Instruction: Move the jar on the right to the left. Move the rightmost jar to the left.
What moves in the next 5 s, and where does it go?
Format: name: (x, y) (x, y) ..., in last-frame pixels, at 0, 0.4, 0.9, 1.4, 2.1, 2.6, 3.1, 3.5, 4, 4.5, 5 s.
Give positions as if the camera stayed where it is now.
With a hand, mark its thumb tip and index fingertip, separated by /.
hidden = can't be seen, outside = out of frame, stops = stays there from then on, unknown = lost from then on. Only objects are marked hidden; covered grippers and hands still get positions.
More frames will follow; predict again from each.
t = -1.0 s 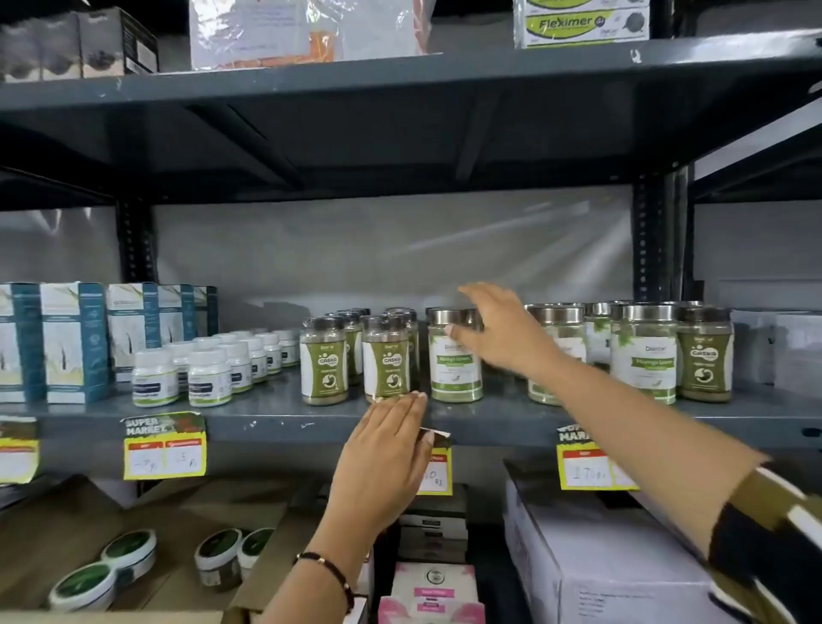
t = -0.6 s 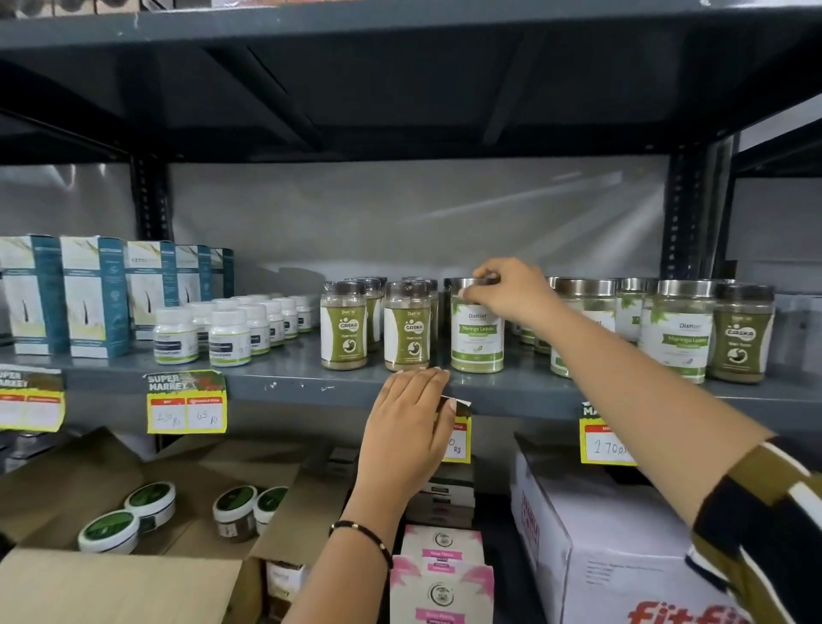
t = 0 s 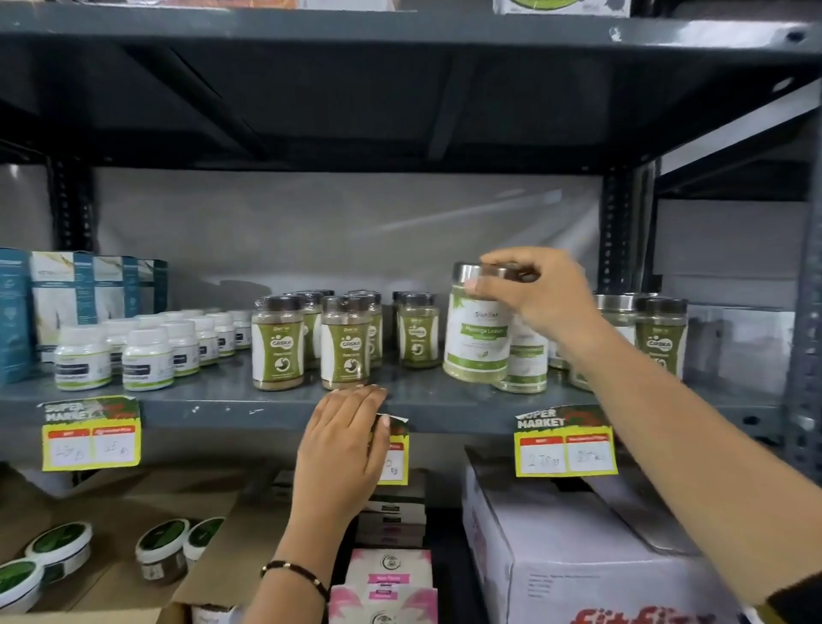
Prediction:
silver-lidded moringa jar with white and green label: (479, 324) (729, 334) (732, 347) (712, 346) (712, 346) (712, 346) (712, 346) (712, 336) (683, 342) stops
dark-lidded Gaska jar with olive green label: (660, 338) (660, 338) (660, 338) (660, 338) (676, 342) (444, 330) (414, 343) stops
left hand: (383, 416)/(383, 398) (387, 412)/(377, 394) (368, 418)/(360, 393) (387, 410)/(376, 392) (382, 412)/(378, 395) (383, 413)/(383, 397) (384, 412)/(385, 397) (384, 411)/(384, 396) (389, 410)/(381, 395) (367, 411)/(375, 384) (387, 409)/(376, 395)
right hand: (463, 281)/(477, 258) (685, 281)/(714, 269) (711, 296)/(736, 298) (716, 295)/(723, 279) (663, 319)/(692, 299) (425, 303)/(443, 285) (404, 315)/(429, 283) (661, 349)/(727, 323) (646, 365)/(715, 320) (651, 366)/(711, 352) (652, 362)/(705, 352)

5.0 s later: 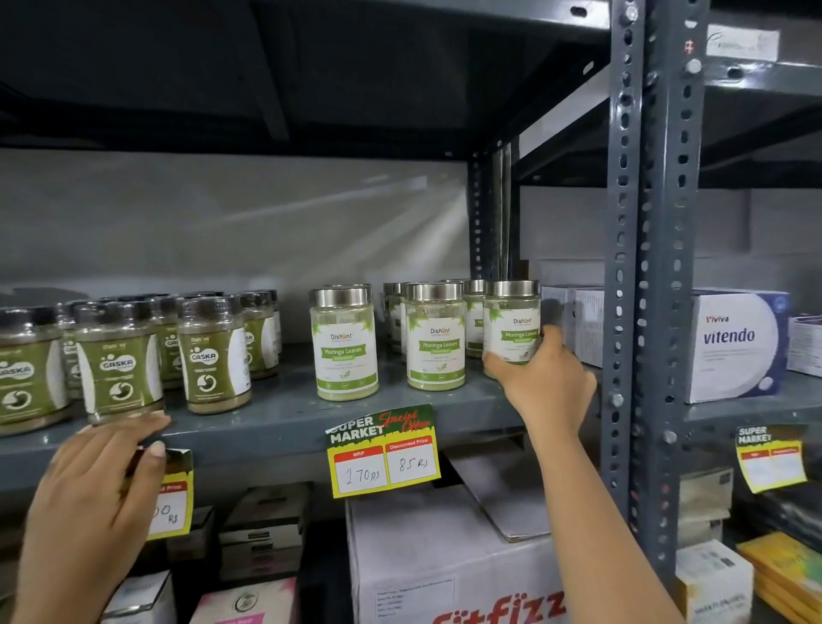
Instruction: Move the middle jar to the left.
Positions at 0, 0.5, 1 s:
right hand: (489, 351)/(538, 336) (450, 360)/(494, 340) (415, 357)/(454, 360)

